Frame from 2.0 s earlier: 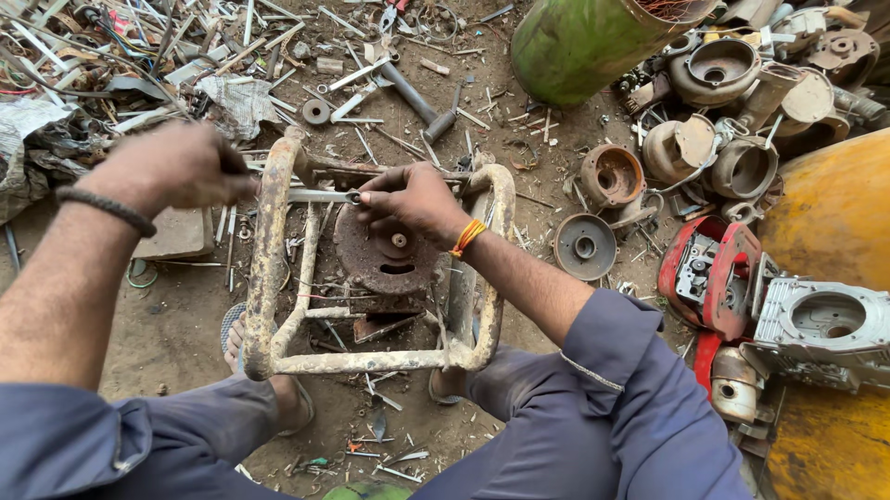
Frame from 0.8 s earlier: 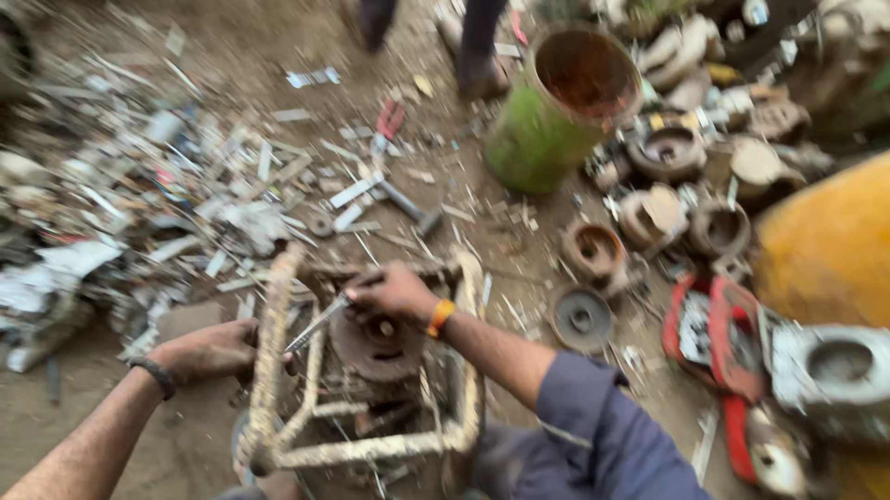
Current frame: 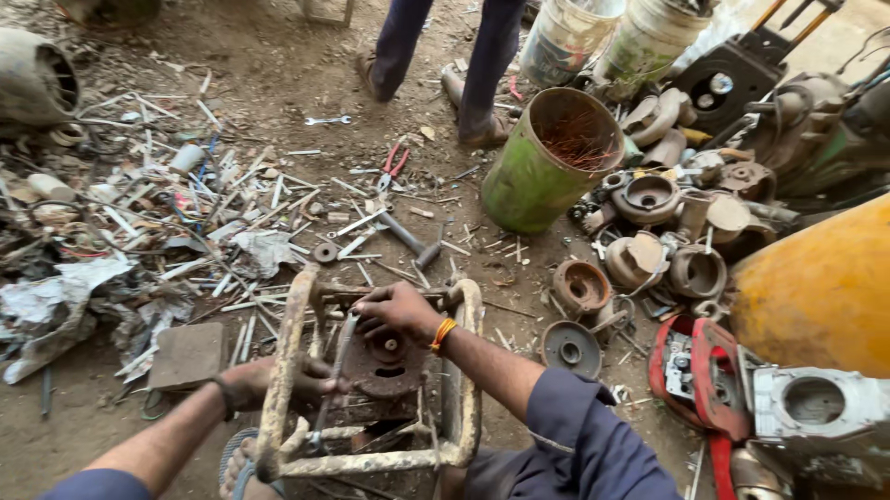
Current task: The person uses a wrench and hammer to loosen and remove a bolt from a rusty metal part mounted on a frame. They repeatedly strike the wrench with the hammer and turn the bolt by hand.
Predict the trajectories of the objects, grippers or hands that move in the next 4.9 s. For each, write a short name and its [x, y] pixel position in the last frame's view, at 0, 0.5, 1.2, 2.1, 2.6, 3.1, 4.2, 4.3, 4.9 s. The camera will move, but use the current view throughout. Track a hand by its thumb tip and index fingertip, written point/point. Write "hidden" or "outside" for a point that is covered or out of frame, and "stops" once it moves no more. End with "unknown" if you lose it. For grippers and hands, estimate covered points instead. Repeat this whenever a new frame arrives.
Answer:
silver ring wrench: [334, 378] [315, 310] [334, 383] [300, 321] [338, 394] [288, 321] [355, 391] [352, 393] [304, 328]
left hand: [331, 386]/[343, 392] [275, 305]/[262, 295] [330, 392]/[335, 402] [259, 324]/[246, 322] [332, 400]/[338, 413] [245, 326]/[242, 318] [345, 403]/[353, 409] [346, 411]/[352, 418] [252, 339]/[246, 345]
right hand: [348, 306]/[342, 306] [357, 313]/[349, 313] [345, 315]/[340, 312] [350, 321]/[344, 322] [340, 322]/[340, 321] [340, 323]/[336, 325] [355, 320]/[352, 321] [354, 321]/[351, 321] [353, 321]/[345, 324]

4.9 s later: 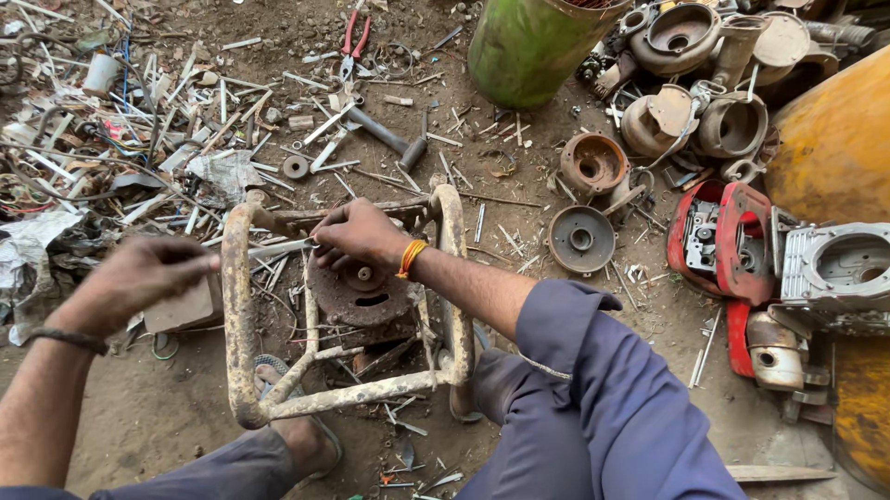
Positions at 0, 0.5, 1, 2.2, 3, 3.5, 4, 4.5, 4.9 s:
silver ring wrench: [267, 251] [263, 233] [258, 244] [382, 303] hidden hidden hidden hidden hidden
left hand: [211, 271]/[209, 278] [201, 232]/[192, 228] [206, 262]/[206, 260] [232, 219]/[221, 216] [310, 238]/[300, 240] [317, 236]/[310, 258] [312, 241]/[299, 236] [320, 232]/[307, 244] [321, 246]/[306, 246]
right hand: [320, 237]/[313, 241] [324, 233]/[314, 236] [320, 233]/[310, 234] [314, 238]/[308, 236] [358, 175]/[359, 191] [356, 175]/[360, 196] [350, 179]/[352, 204] stops

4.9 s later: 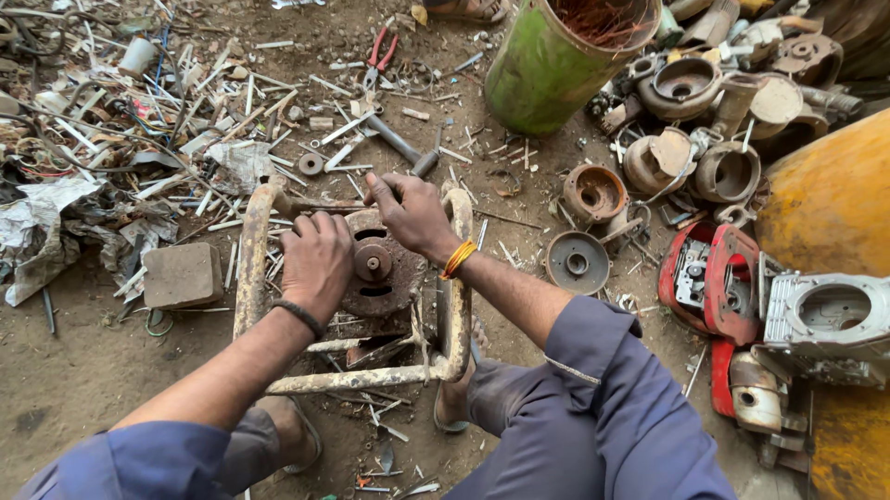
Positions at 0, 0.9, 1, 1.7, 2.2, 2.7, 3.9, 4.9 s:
tubular metal frame with rusty motor: [359, 289] [364, 287] [367, 285] [370, 285] [371, 284] [378, 283] [382, 279] [390, 302]
left hand: [331, 237]/[317, 236] [346, 227]/[320, 242] [353, 224]/[322, 245] [336, 230]/[321, 237] [342, 233]/[334, 229] [342, 226]/[334, 234] [142, 120]/[109, 106] [241, 251]/[217, 266]
right hand: [372, 177]/[371, 203] [369, 182]/[375, 213] [373, 184]/[376, 214] [374, 185]/[376, 214] [374, 184]/[378, 214] [379, 179]/[382, 208] [388, 175]/[388, 205] [389, 238]/[387, 224]

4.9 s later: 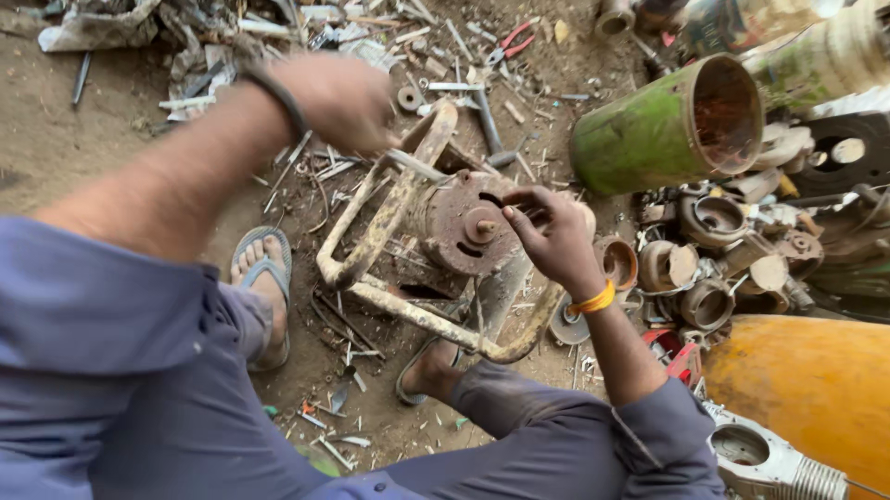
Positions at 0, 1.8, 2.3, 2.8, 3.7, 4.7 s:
silver ring wrench: [406, 160] [414, 231] [405, 224] [380, 190] [330, 122] [343, 136]
tubular metal frame with rusty motor: [452, 243] [452, 243] [452, 243] [452, 243] [452, 243] [422, 253]
left hand: [394, 150]/[357, 149] [356, 205]/[343, 195] [444, 286]/[428, 264] [517, 381]/[502, 349] [315, 152]/[266, 127] [365, 195]/[332, 181]
right hand: [507, 213]/[510, 199] [523, 238]/[543, 215] [620, 448]/[627, 442] [370, 499]/outside [660, 323]/[651, 324] [526, 185]/[550, 175]

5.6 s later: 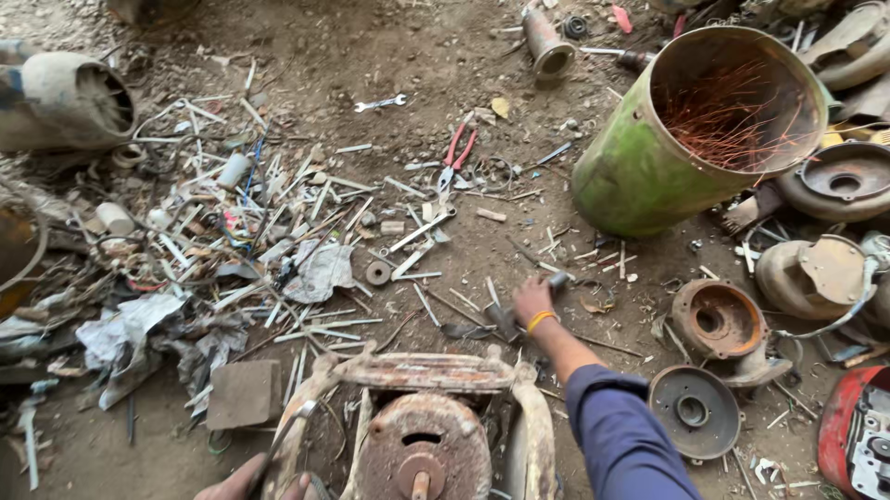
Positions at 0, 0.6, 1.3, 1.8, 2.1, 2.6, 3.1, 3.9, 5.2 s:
silver ring wrench: hidden [297, 398] [299, 387] [306, 420] [310, 436] [374, 480] [370, 487] [395, 446] [408, 426]
metal-handled hammer: [526, 306] [552, 380] outside outside outside outside outside outside outside
tubular metal frame with rusty motor: hidden [415, 495] outside outside stops
right hand: [513, 295]/[515, 286] [550, 359]/[570, 360] outside outside outside outside outside outside outside

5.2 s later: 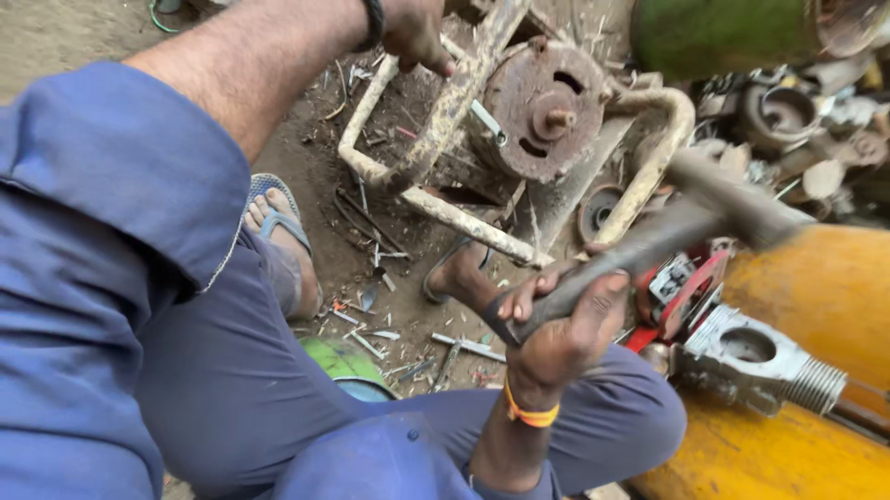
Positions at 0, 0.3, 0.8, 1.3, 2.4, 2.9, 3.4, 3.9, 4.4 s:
silver ring wrench: [466, 100] [462, 96] [462, 100] [470, 102] [438, 80] [418, 100] [388, 107] [366, 115] [374, 133]
metal-handled hammer: [651, 243] [542, 224] [553, 219] [570, 246] [705, 259] [635, 166] [635, 187] [630, 187] [633, 199]
tubular metal frame with rusty motor: [517, 132] [517, 132] [517, 132] [517, 132] [521, 135] [503, 126] [493, 113] [507, 117] [501, 126]
left hand: [448, 71]/[405, 69] [446, 67]/[431, 41] [449, 73]/[435, 44] [456, 77]/[420, 72] outside/[416, 8] outside/[301, 48] [310, 54]/[317, 70] [372, 77]/[364, 98] [353, 128]/[331, 141]
right hand: [606, 279]/[577, 245] [546, 252]/[509, 233] [511, 284]/[498, 267] [551, 276]/[521, 253] [616, 244]/[638, 255] [615, 200]/[645, 198] [610, 188]/[613, 199] [607, 192]/[617, 208] [615, 198]/[614, 216]

